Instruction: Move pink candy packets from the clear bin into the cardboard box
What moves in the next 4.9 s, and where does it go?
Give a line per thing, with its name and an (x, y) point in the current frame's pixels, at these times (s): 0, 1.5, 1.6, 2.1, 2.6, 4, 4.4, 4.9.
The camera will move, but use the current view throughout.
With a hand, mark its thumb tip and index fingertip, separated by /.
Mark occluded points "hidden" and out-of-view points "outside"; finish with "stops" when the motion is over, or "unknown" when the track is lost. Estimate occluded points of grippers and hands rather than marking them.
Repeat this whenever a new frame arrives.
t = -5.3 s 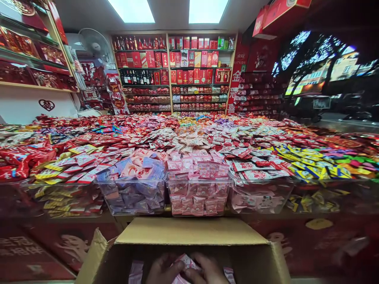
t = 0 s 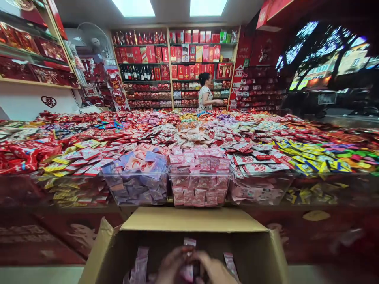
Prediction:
pink candy packet: (189, 254) (189, 252) (188, 253) (195, 252) (196, 255) (192, 255) (200, 276) (211, 140)
left hand: (187, 247)/(191, 247) (192, 268)/(185, 253) (194, 267)/(185, 254) (195, 270)/(194, 254) (196, 269)/(196, 256) (190, 252)/(192, 249) (199, 280)/(192, 264) (188, 252)/(189, 250)
right hand: outside/(187, 266) (201, 282)/(196, 279) (201, 283)/(198, 282) outside outside outside (204, 265)/(202, 267) (215, 133)/(215, 132)

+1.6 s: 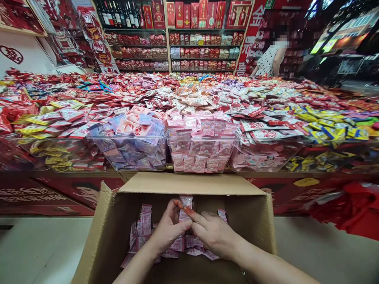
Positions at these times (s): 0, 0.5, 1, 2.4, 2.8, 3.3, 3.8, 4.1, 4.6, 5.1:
pink candy packet: (185, 210) (191, 209) (192, 212) (189, 212) (195, 227) (215, 101) hidden hidden hidden hidden
left hand: (191, 220)/(182, 211) (191, 223)/(191, 211) (192, 222)/(193, 213) (187, 210)/(189, 207) (195, 230)/(189, 218) (185, 209)/(186, 207) unknown
right hand: (196, 231)/(194, 230) (195, 238)/(196, 239) (195, 246)/(193, 244) (200, 239)/(192, 236) (199, 219)/(198, 220) (221, 92)/(221, 92) (208, 165)/(200, 162) (208, 241)/(204, 242) (212, 259)/(207, 256) (212, 255)/(205, 252)

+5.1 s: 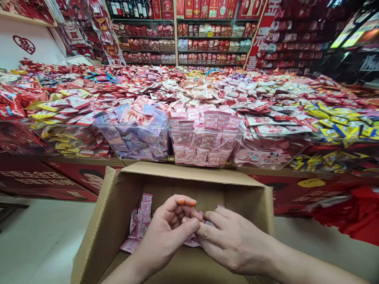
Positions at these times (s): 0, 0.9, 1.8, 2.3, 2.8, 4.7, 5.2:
pink candy packet: hidden hidden hidden (171, 202) (172, 205) (207, 100) (206, 111)
left hand: (195, 218)/(193, 204) (171, 238)/(179, 223) unknown
right hand: (206, 241)/(199, 239) (191, 242)/(185, 237) unknown

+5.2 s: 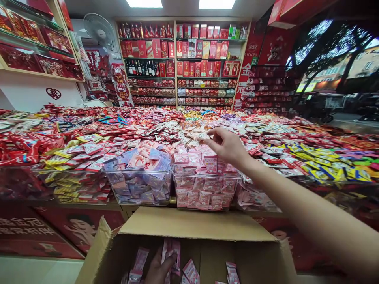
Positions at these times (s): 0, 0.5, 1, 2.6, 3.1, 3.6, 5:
pink candy packet: hidden hidden (185, 261) (191, 268) (231, 155) (227, 158) (210, 132)
pink candy packet: (172, 256) (174, 255) (173, 257) (172, 257) (176, 258) (181, 259) hidden
left hand: (174, 251)/(173, 242) (179, 255)/(177, 246) (186, 268)/(184, 261) (176, 253)/(177, 255) unknown

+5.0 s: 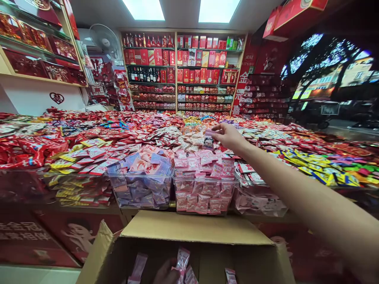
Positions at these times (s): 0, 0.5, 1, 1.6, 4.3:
pink candy packet: hidden hidden (183, 263) (198, 263) (195, 162)
pink candy packet: hidden hidden hidden outside (181, 275)
right hand: (208, 135)/(210, 132) (205, 133)/(219, 109) (226, 254)/(208, 242) (200, 255)/(200, 262) (196, 157)/(196, 157)

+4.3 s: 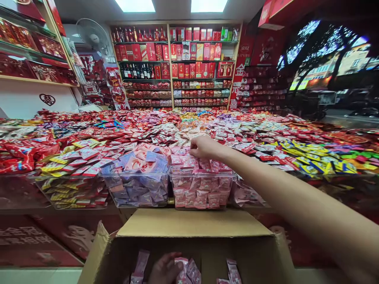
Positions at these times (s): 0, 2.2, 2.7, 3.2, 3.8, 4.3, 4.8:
pink candy packet: hidden hidden hidden (177, 265) (183, 256) (191, 269) (188, 261)
right hand: (192, 152)/(192, 153) (178, 154)/(174, 148) unknown

